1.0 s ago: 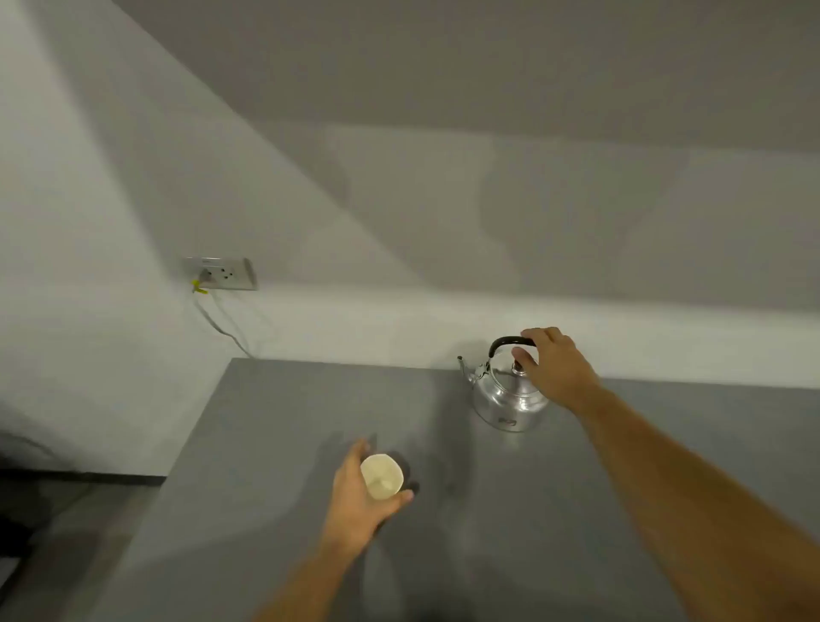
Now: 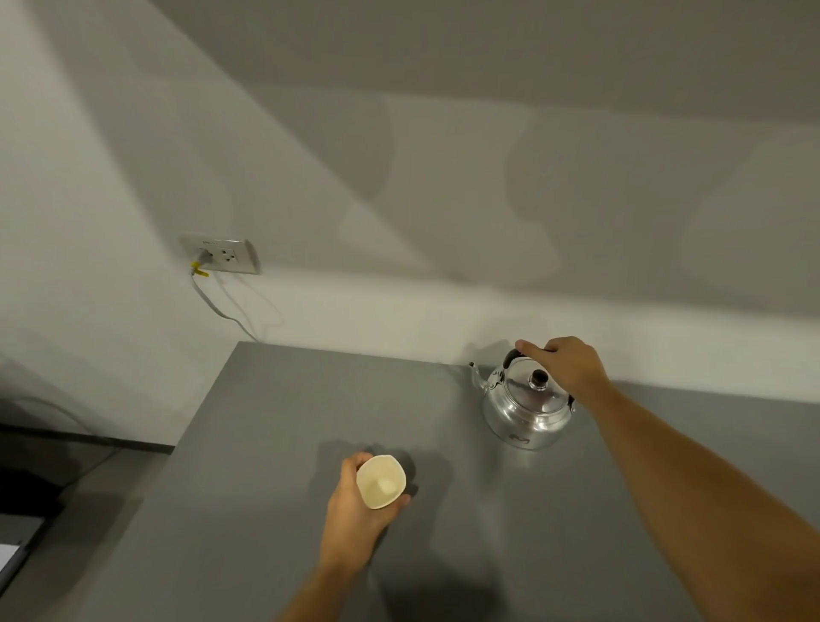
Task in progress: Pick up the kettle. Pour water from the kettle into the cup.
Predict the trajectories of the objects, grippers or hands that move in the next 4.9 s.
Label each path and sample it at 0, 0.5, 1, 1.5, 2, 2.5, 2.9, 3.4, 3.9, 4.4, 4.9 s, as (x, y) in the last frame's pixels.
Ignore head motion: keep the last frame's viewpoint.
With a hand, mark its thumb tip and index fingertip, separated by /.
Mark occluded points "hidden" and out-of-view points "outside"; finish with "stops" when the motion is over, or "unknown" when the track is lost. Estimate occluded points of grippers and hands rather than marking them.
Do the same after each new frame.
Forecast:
silver metal kettle with black handle: (527, 405) (513, 411) (489, 440) (470, 437) (472, 424) (475, 414) (474, 405) (475, 402) (477, 401) (478, 429) (483, 456)
right hand: (518, 340)/(546, 371) (489, 348)/(530, 369) (440, 403)/(485, 400) (406, 433)/(449, 422) (398, 439)/(438, 424) (397, 438)/(439, 424) (394, 436)/(433, 416) (396, 435)/(432, 414) (397, 432)/(433, 411) (413, 430)/(453, 420) (442, 409)/(491, 415)

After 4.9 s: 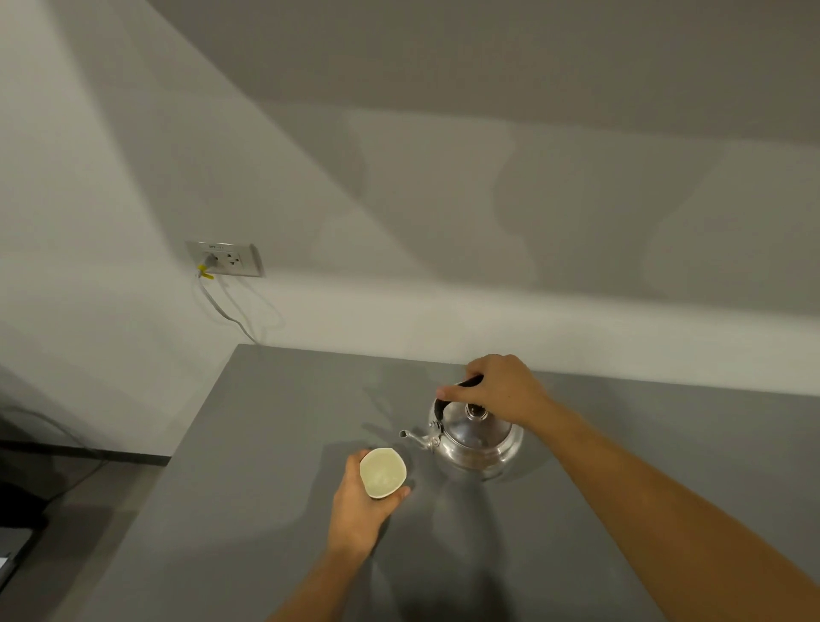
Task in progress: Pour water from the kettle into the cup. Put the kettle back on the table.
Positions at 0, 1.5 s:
silver metal kettle with black handle: (477, 435) (495, 388)
right hand: (439, 394)/(483, 399) (488, 329)/(504, 348)

